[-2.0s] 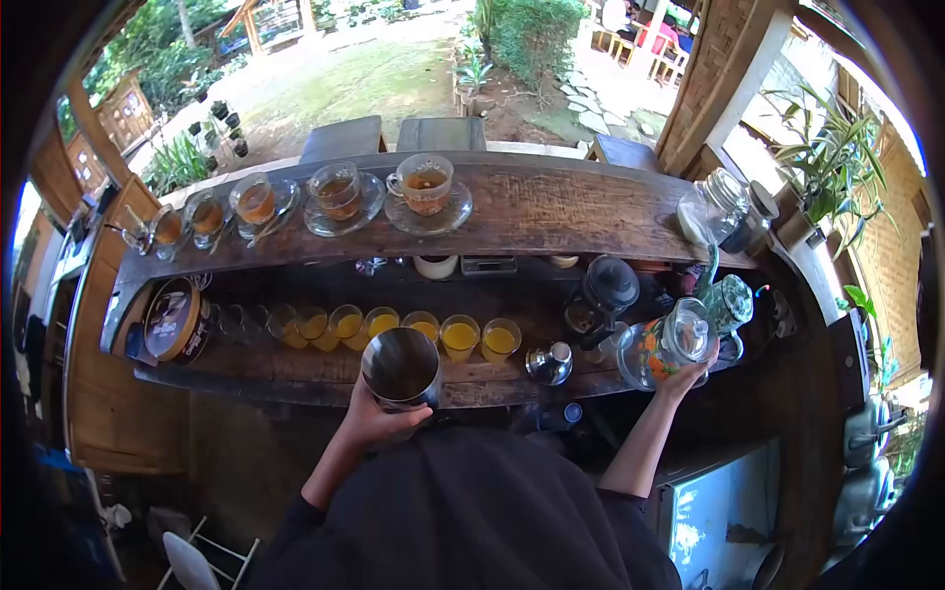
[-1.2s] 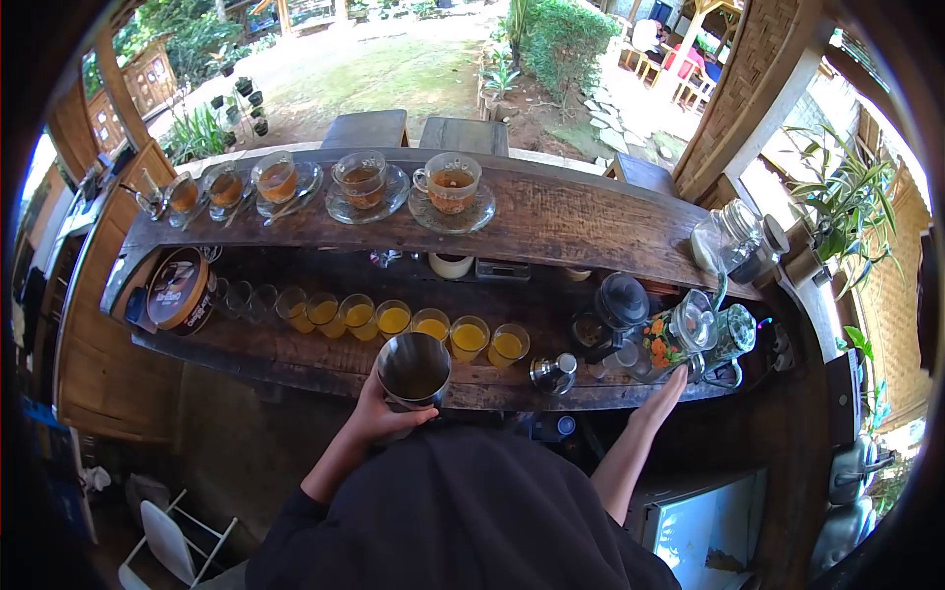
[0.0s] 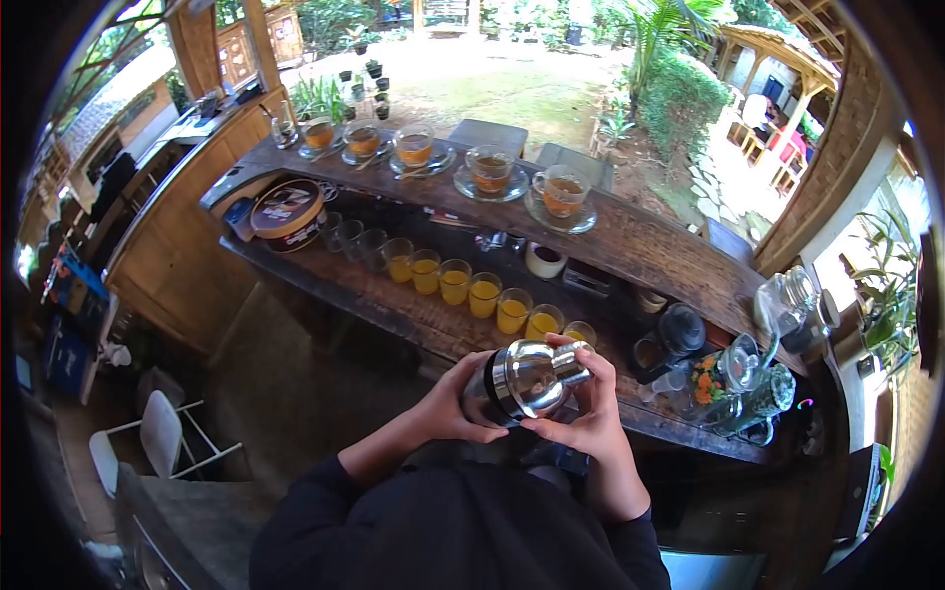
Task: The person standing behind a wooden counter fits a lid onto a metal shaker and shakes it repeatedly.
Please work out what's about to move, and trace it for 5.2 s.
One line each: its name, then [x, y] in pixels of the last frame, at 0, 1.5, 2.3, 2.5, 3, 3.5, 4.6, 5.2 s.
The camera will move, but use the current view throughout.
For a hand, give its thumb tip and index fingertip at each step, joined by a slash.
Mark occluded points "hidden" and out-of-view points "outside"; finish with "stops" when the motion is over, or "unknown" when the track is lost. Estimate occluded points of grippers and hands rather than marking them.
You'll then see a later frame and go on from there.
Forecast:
steel cocktail shaker body: [492, 392] [303, 326] [396, 316] [395, 318] [397, 301] [403, 268] [402, 291] [664, 343]
domed steel shaker lid: [540, 375] [305, 287] [445, 254] [438, 255] [443, 242] [474, 224] [465, 240] [772, 369]
left hand: [502, 433]/[500, 353] [319, 367]/[330, 291] [376, 300]/[402, 296] [384, 310]/[409, 313] [376, 288]/[402, 291] [375, 259]/[394, 258] [386, 271]/[409, 278] [608, 284]/[620, 297]
right hand: [529, 425]/[582, 351] [318, 345]/[315, 251] [425, 236]/[460, 208] [409, 243]/[438, 217] [417, 244]/[463, 208] [395, 248]/[503, 181] [437, 222]/[478, 199] [695, 413]/[831, 368]

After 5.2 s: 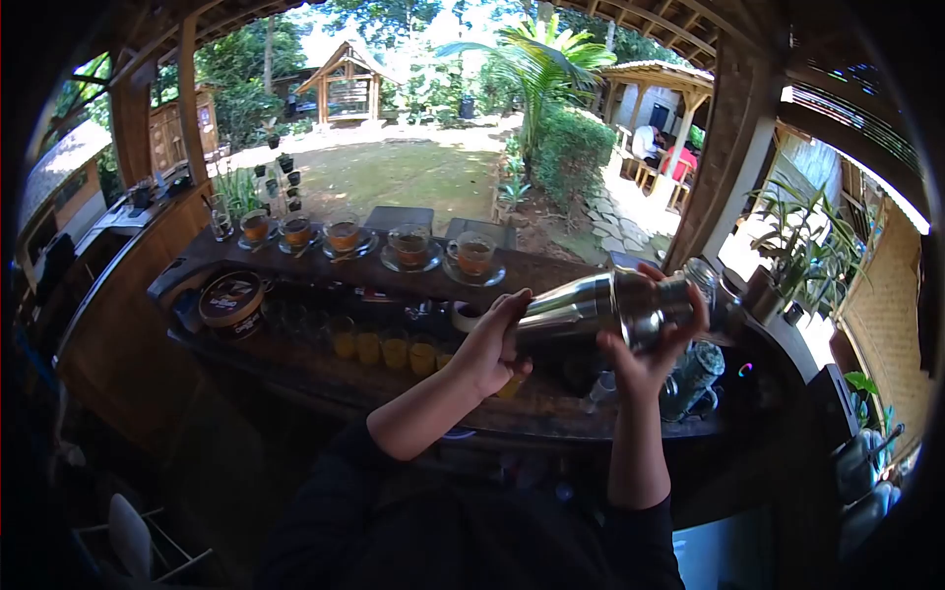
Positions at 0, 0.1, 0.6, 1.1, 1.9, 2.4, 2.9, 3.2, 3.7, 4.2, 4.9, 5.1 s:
steel cocktail shaker body: [567, 319] [586, 329] [584, 349] [515, 317] [515, 278] [595, 255] [605, 282] [640, 301] [681, 349] [684, 379] [454, 339] [408, 272]
domed steel shaker lid: [650, 305] [663, 309] [639, 293] [580, 285] [561, 358] [646, 299] [668, 293] [688, 370] [732, 369] [728, 413] [438, 460] [427, 272]
left hand: [519, 297]/[531, 306] [545, 308]/[561, 321] [542, 335]/[579, 351] [482, 303]/[514, 317] [504, 234]/[540, 253] [593, 220]/[628, 253] [591, 259]/[615, 284] [631, 251]/[659, 280] [654, 316]/[675, 339] [669, 334]/[692, 355] [442, 272]/[493, 288] [406, 269]/[432, 266]
right hand: [600, 346]/[693, 285] [629, 337]/[701, 287] [666, 278]/[655, 255] [587, 276]/[607, 250] [465, 373]/[571, 410] [566, 287]/[668, 290] [614, 290]/[709, 276] [611, 359]/[702, 371] [683, 385]/[780, 371] [678, 424]/[774, 433] [439, 462]/[422, 495] [391, 314]/[396, 267]

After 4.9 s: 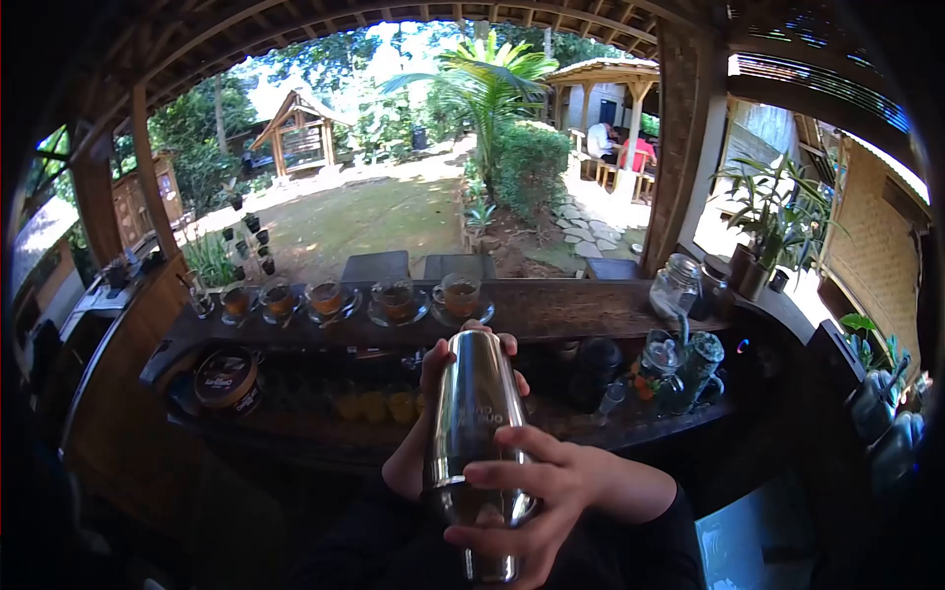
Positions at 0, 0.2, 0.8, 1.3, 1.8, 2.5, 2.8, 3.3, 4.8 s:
steel cocktail shaker body: [477, 409] [408, 339] [267, 397] [235, 422] [223, 415] [213, 407] [239, 388] [232, 424] [201, 429]
domed steel shaker lid: [487, 524] [428, 337] [301, 473] [284, 507] [275, 447] [251, 446] [248, 370] [251, 417] [209, 427]
left hand: [447, 339]/[500, 347] [402, 332]/[429, 325] [250, 357]/[282, 346] [219, 371]/[247, 360] [208, 390]/[232, 375] [204, 380]/[223, 361] [233, 383]/[253, 369] [220, 399]/[240, 382] [196, 407]/[184, 399]
right hand: [488, 524]/[486, 562] [403, 388]/[404, 348] [296, 484]/[267, 492] [277, 508]/[266, 536] [252, 472]/[217, 446] [244, 459]/[210, 440] [236, 423]/[211, 381] [243, 467]/[200, 424] [217, 453]/[189, 440]

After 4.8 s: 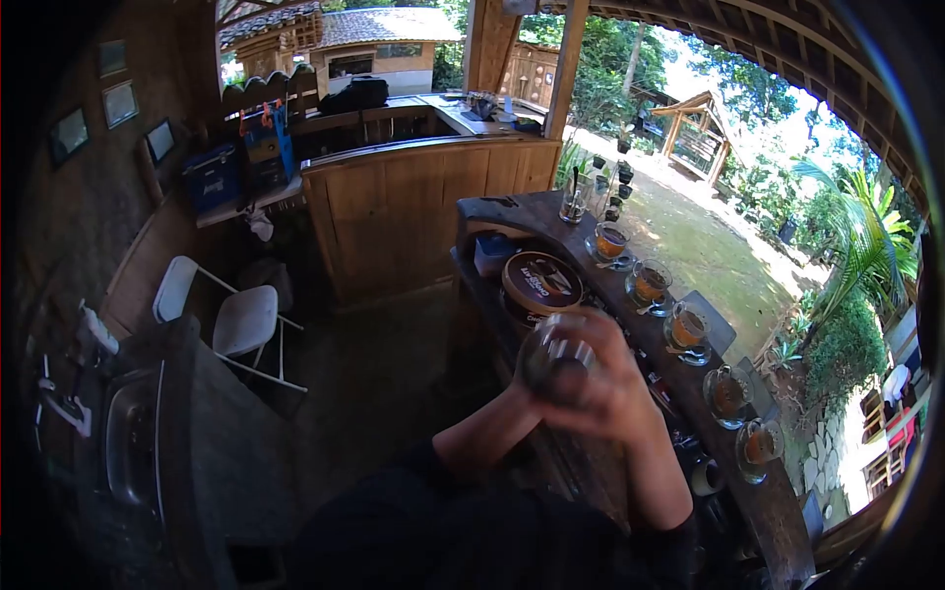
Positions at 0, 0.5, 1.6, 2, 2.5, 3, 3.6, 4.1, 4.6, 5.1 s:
steel cocktail shaker body: [549, 363] [557, 348] [570, 346] [679, 389] [781, 508] hidden hidden hidden hidden [820, 539]
domed steel shaker lid: [561, 372] [579, 351] [571, 400] [660, 485] [780, 549] hidden hidden hidden hidden hidden
left hand: [549, 324]/[556, 314] [534, 325]/[571, 328] [575, 308]/[608, 325] [673, 327]/[702, 349] [789, 460]/[792, 492] unknown
right hand: [546, 405]/[548, 380] [545, 385]/[583, 335] [549, 417]/[561, 431] [634, 518]/[668, 465] [753, 527]/[819, 532] unknown

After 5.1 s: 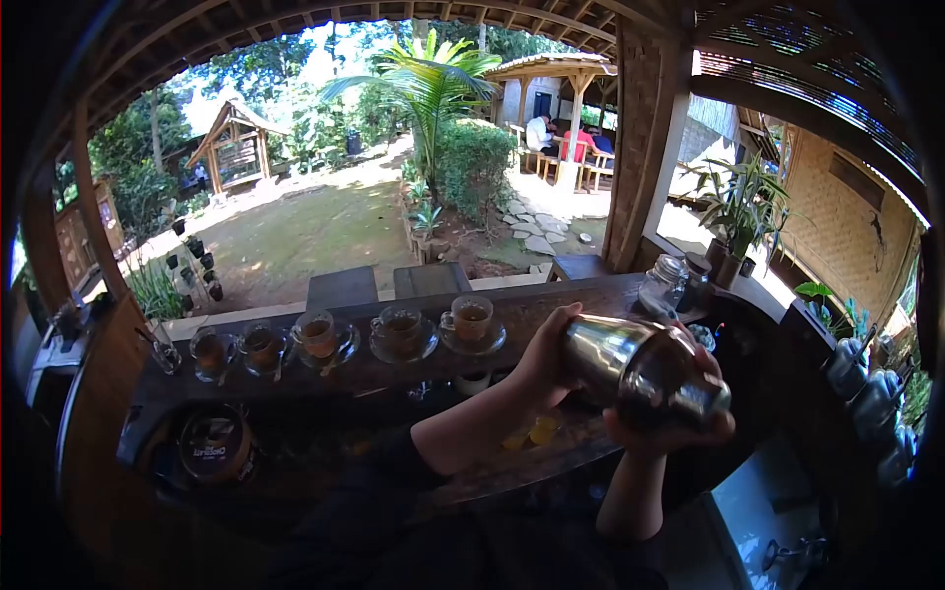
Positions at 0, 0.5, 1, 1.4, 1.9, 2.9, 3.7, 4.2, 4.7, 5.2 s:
steel cocktail shaker body: [605, 355] [561, 365] [640, 343] [716, 342] [753, 348] [702, 390] [602, 398] [715, 411] [773, 403] [759, 385]
domed steel shaker lid: [679, 388] [636, 392] [715, 367] [764, 360] [799, 360] [747, 485] [623, 520] [735, 511] [785, 472] [788, 409]
left hand: [579, 303]/[614, 321] [550, 319]/[576, 342] [606, 312]/[619, 319] [698, 340]/[687, 313] [714, 306]/[728, 314] [673, 287]/[690, 304] [581, 300]/[614, 320] [681, 304]/[699, 321] [755, 342]/[765, 352] [743, 351]/[743, 361]
right hand: [595, 424]/[718, 406] [547, 408]/[662, 416] [645, 388]/[765, 385] [723, 383]/[805, 375] [764, 395]/[832, 377] [647, 443]/[764, 400] [538, 482]/[626, 522] [690, 507]/[758, 539] [756, 491]/[804, 499] [763, 424]/[822, 419]

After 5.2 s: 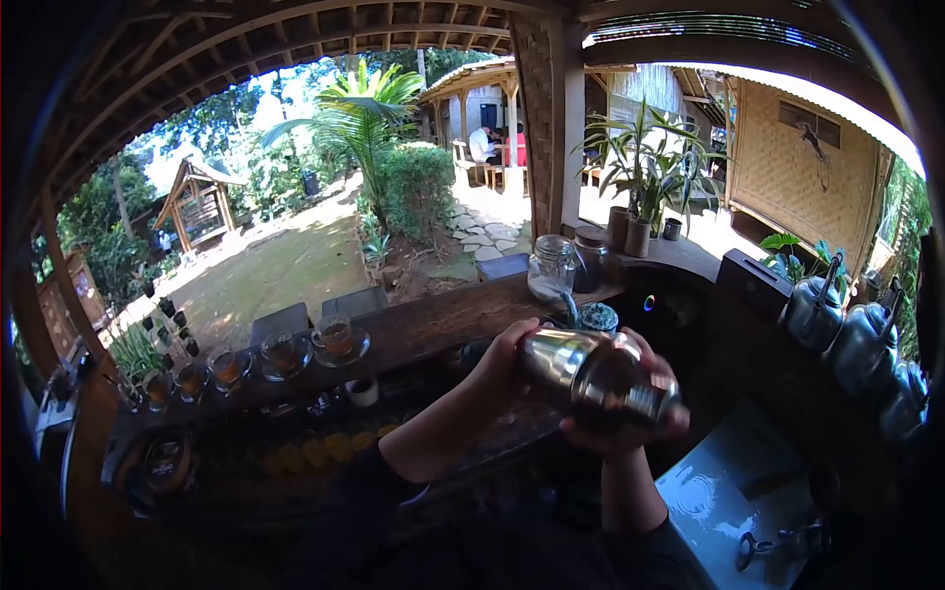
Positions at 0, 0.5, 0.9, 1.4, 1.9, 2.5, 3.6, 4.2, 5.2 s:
steel cocktail shaker body: [558, 363] [465, 357] [392, 364] [405, 364] [514, 368] [584, 413] [357, 353] [390, 376] [555, 367]
domed steel shaker lid: [626, 392] [547, 363] [463, 362] [490, 389] [601, 396] [646, 534] [408, 371] [439, 457] [628, 422]
left hand: [539, 321]/[562, 334] [453, 335]/[477, 342] [384, 337]/[421, 356] [389, 326]/[444, 352] [501, 311]/[541, 330] [514, 314]/[566, 308] [366, 322]/[405, 344] [388, 317]/[428, 323] [505, 324]/[536, 321]
right hand: [564, 418]/[670, 409] [465, 414]/[580, 394] [393, 391]/[500, 361] [391, 418]/[520, 412] [517, 433]/[660, 431] [608, 526]/[693, 559] [340, 400]/[380, 389] [341, 450]/[402, 489] [572, 444]/[651, 370]

